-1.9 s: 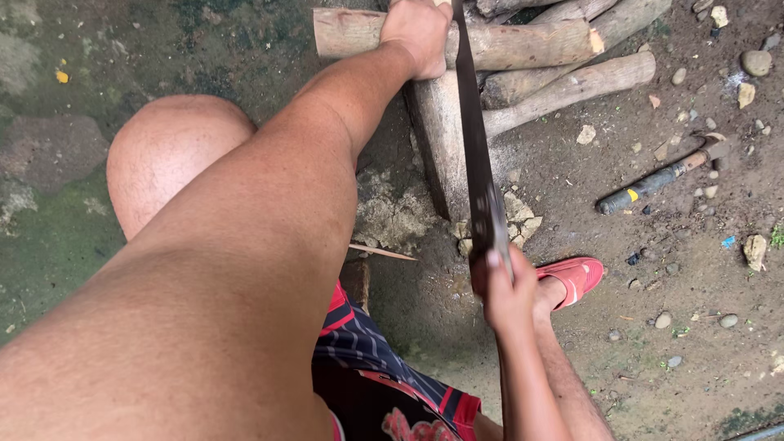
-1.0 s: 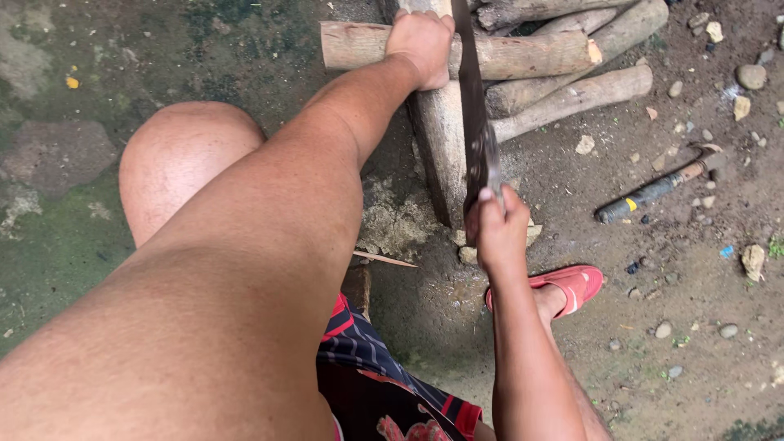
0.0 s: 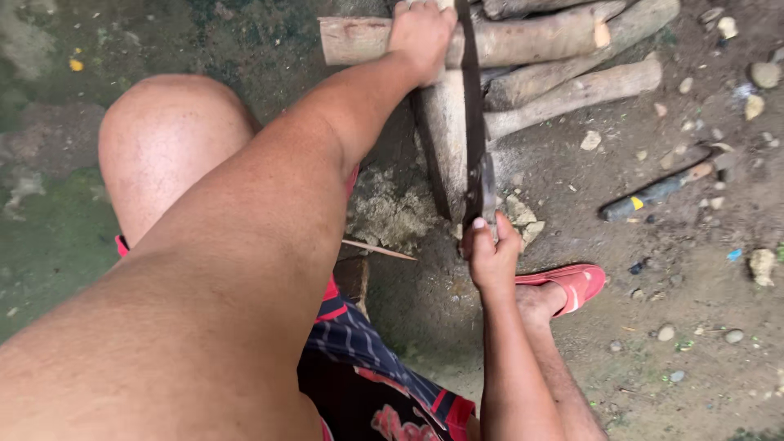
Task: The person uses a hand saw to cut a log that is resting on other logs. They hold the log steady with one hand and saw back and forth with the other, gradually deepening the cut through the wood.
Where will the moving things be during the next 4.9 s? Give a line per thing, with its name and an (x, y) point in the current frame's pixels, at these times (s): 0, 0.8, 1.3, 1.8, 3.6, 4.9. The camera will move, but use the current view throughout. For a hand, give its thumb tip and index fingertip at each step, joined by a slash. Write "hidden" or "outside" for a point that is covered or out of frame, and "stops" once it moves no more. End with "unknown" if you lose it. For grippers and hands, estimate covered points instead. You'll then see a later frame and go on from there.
hand saw: (474, 116) (478, 182) (476, 96) (479, 180) (469, 98) (479, 181)
left hand: (429, 59)/(442, 21) (428, 52)/(426, 35) (432, 55)/(438, 22) (430, 49)/(433, 31) (428, 45)/(435, 5) (429, 53)/(433, 30)
right hand: (479, 225)/(473, 236) (494, 306)/(487, 308) (482, 193)/(479, 207) (494, 308)/(487, 314) (468, 199)/(478, 193) (499, 305)/(489, 313)

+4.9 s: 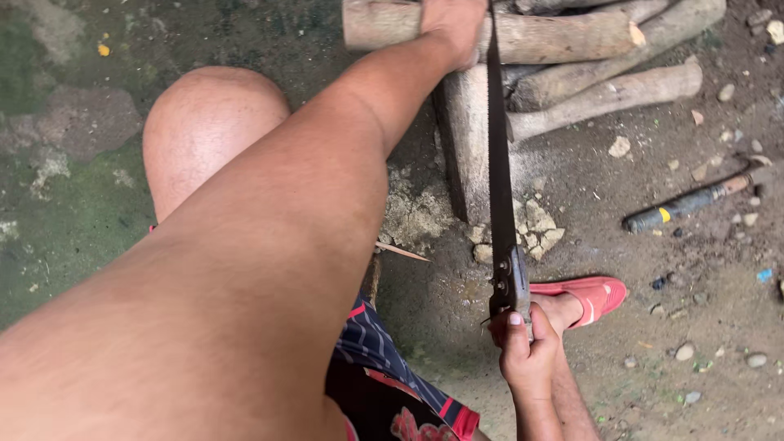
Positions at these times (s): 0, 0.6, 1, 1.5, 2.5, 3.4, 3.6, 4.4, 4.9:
hand saw: (500, 184) (506, 196) (509, 210) (504, 66) (510, 122) (505, 181) (509, 109) (499, 52) (499, 146)
left hand: (455, 50)/(460, 26) (467, 45)/(479, 8) (468, 43)/(476, 7) (460, 54)/(474, 15) (466, 45)/(467, 18) (458, 49)/(471, 13) (460, 53)/(472, 11) (462, 37)/(468, 6) (461, 31)/(470, 7)
right hand: (514, 312)/(503, 319) (517, 334)/(504, 345) (528, 340)/(516, 345) (505, 165)/(500, 179) (529, 242)/(524, 256) (523, 311)/(515, 319) (526, 211)/(520, 230) (499, 150)/(497, 163) (506, 259)/(503, 273)

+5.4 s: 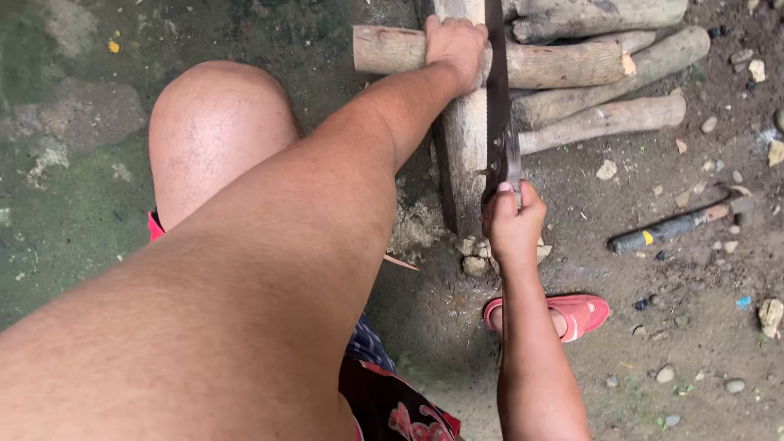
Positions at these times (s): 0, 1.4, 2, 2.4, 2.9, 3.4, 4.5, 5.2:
hand saw: (497, 86) (489, 138) (493, 140) (482, 131) (482, 135) (485, 124) (477, 138) (467, 148)
log with a notched, pale tip: (494, 62) hidden (497, 54) (488, 44) (487, 36) (486, 29) (477, 66) (474, 65)
right hand: (502, 185)/(499, 202) (487, 242)/(484, 252) (480, 232)/(475, 242) (472, 223)/(468, 234) (459, 225)/(457, 234) (455, 225)/(458, 229) (470, 253)/(469, 260) (466, 259)/(468, 268)

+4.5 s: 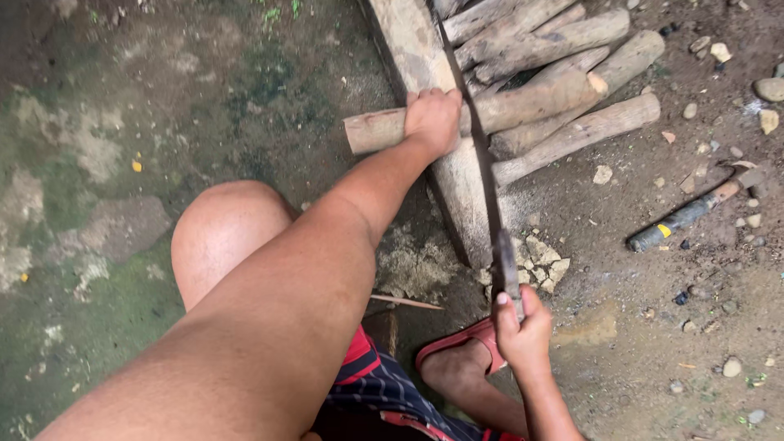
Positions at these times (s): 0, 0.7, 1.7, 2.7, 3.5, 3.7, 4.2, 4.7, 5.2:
hand saw: (488, 184) (479, 195) (504, 205) (491, 185) (485, 152) (493, 178) (488, 156) (516, 259) (489, 149)
right hand: (504, 295)/(505, 302) (500, 302)/(505, 311) (529, 321)/(527, 325) (511, 288)/(512, 296) (498, 235)/(502, 248) (513, 280)/(515, 293) (512, 250)/(513, 262) (546, 385)/(539, 387) (509, 239)/(509, 252)

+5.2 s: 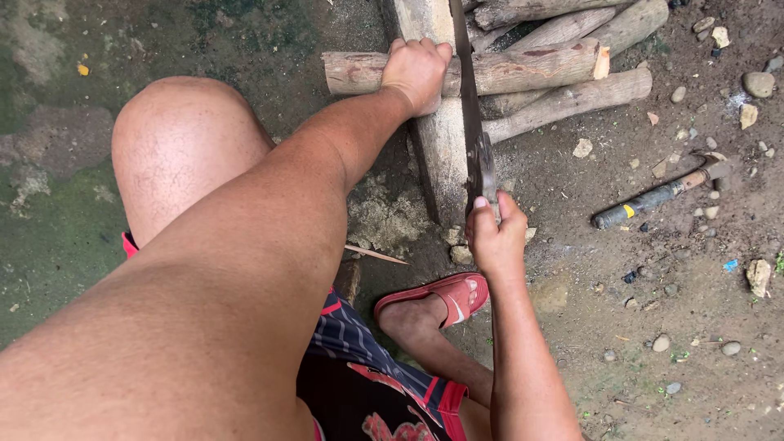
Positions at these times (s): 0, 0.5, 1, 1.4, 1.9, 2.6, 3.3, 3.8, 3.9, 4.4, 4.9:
hand saw: (470, 104) (483, 217) (467, 88) (483, 239) (470, 160) (470, 135) (468, 146) (472, 161) (473, 218) (469, 127) (479, 251)
right hand: (479, 204)/(478, 217) (500, 339)/(493, 338) (476, 175)/(473, 187) (497, 364)/(502, 363) (480, 255)/(483, 265) (477, 235)/(480, 245) (476, 253)/(480, 264) (480, 264)/(484, 276) (489, 327)/(490, 334) (474, 220)/(477, 232) (498, 390)/(493, 385)

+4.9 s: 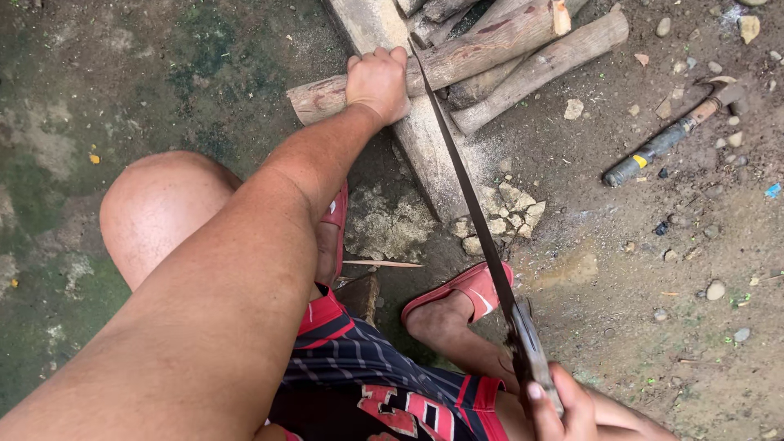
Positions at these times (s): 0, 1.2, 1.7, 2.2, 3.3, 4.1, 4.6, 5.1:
hand saw: (485, 239) (457, 179) (445, 152) (444, 141) (436, 124) (439, 126) (436, 118) (462, 215)
left hand: (388, 94)/(387, 70) (387, 100)/(388, 76) (385, 98)/(386, 73) (387, 100)/(389, 75) (389, 82)/(386, 56) (395, 82)/(391, 51) stops
right hand: (530, 378)/(526, 374) (488, 281)/(492, 286) (473, 252)/(478, 263) (477, 245)/(482, 248) (458, 220)/(463, 226) (458, 217)/(460, 222) (458, 214)/(462, 225) (492, 338)/(488, 344)

